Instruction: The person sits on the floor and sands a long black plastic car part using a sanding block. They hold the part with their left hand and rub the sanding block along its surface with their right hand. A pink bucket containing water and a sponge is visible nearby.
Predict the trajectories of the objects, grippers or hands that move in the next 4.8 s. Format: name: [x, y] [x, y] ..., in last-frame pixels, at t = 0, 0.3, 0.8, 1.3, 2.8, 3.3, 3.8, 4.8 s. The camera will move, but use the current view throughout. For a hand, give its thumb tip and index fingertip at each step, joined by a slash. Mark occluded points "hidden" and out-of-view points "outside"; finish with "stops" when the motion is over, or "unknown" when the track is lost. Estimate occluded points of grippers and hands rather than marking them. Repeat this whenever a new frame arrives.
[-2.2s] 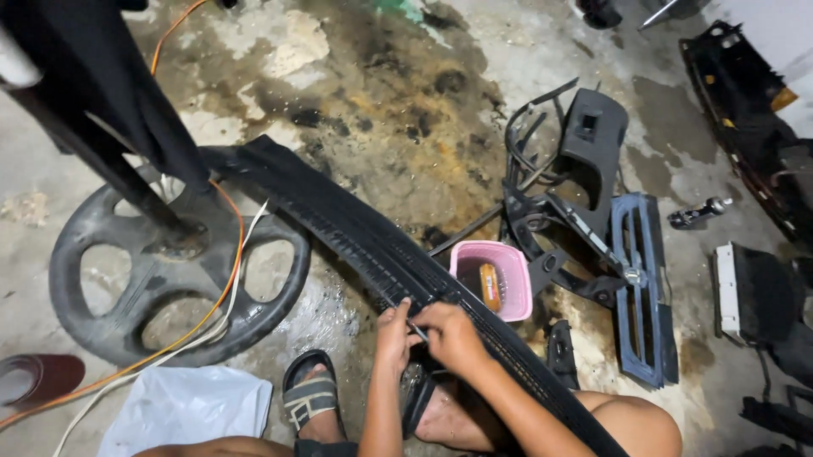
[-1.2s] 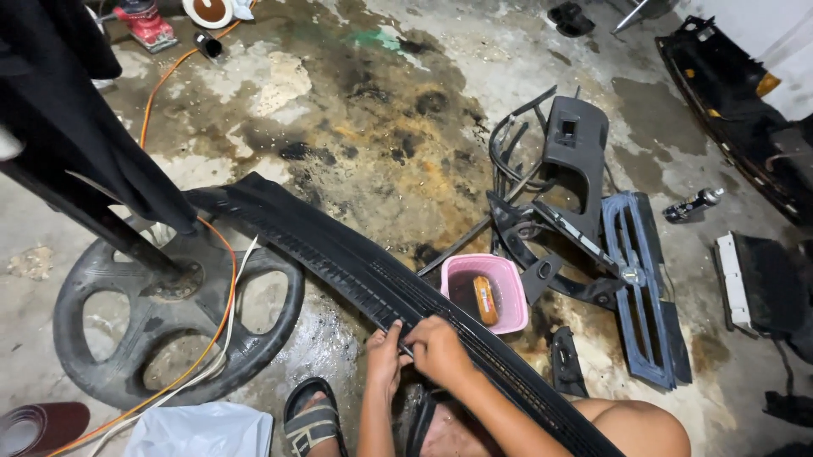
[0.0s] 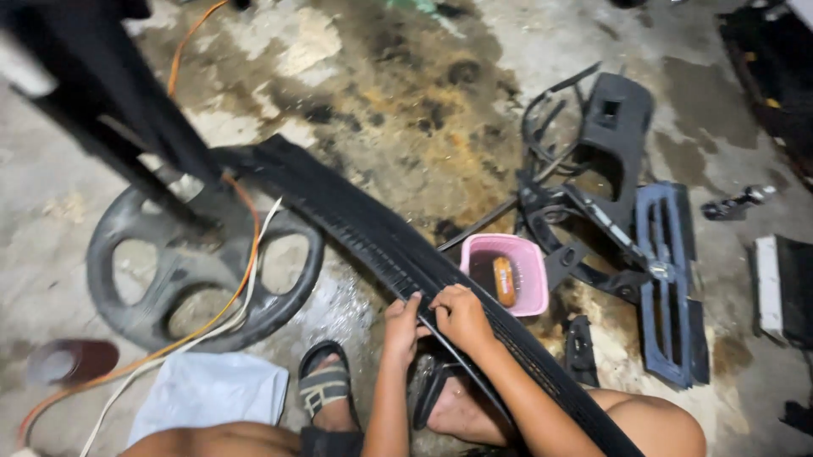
small reddish sanding pad: hidden hidden hidden [488, 304] hidden [483, 270] [465, 284] [453, 299]
left hand: [417, 296]/[424, 301] [419, 294]/[425, 301] [417, 297]/[425, 301] [433, 309]/[429, 299] [441, 299]/[450, 291] [438, 297]/[453, 288] [447, 297]/[451, 292] [446, 295]/[445, 300]
right hand: [440, 305]/[432, 310] [430, 313]/[421, 320] [423, 325]/[414, 331] [492, 312]/[492, 294] [494, 292]/[483, 283] [489, 275]/[478, 272] [460, 293]/[457, 289] [463, 301]/[459, 295]

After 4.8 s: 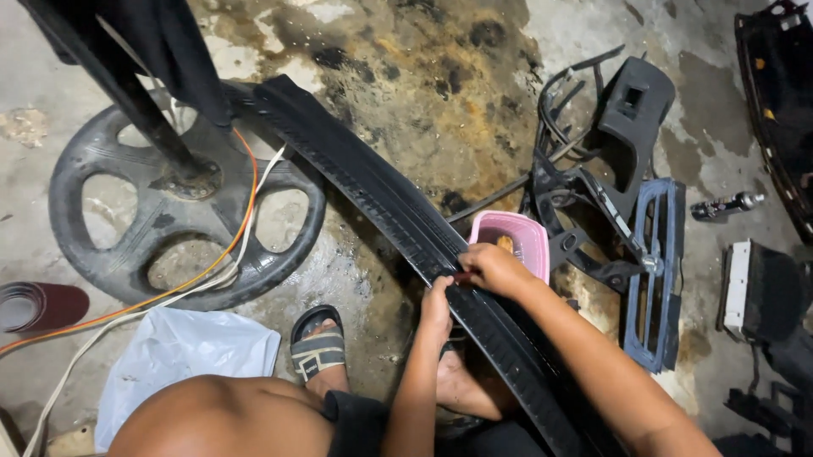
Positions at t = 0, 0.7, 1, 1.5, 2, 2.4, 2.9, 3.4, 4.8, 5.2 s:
small reddish sanding pad: [462, 277] [460, 273] [462, 276] [468, 273] [489, 261] [467, 273] hidden hidden [473, 276] [477, 271]
right hand: [472, 280]/[470, 273] [464, 281]/[471, 273] [465, 282]/[472, 274] [469, 279]/[462, 268] [490, 263]/[482, 248] [466, 276]/[462, 272] [464, 273]/[461, 271] [466, 277]/[463, 273] [479, 275]/[476, 274] [474, 275]/[469, 270]

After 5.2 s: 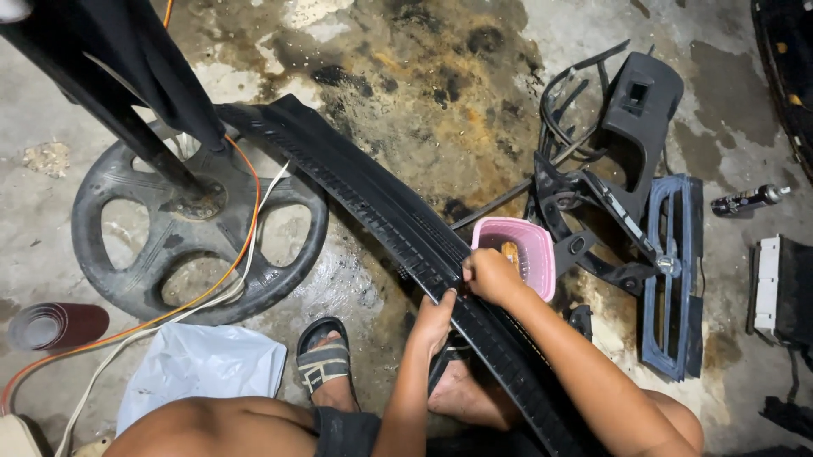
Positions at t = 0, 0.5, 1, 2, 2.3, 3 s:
small reddish sanding pad: [476, 280] [481, 274] [474, 280] hidden hidden [517, 265]
right hand: [473, 284]/[468, 279] [492, 258]/[488, 256] [472, 279]/[472, 274] [464, 286]/[467, 280] [468, 283]/[468, 276] [516, 260]/[528, 255]

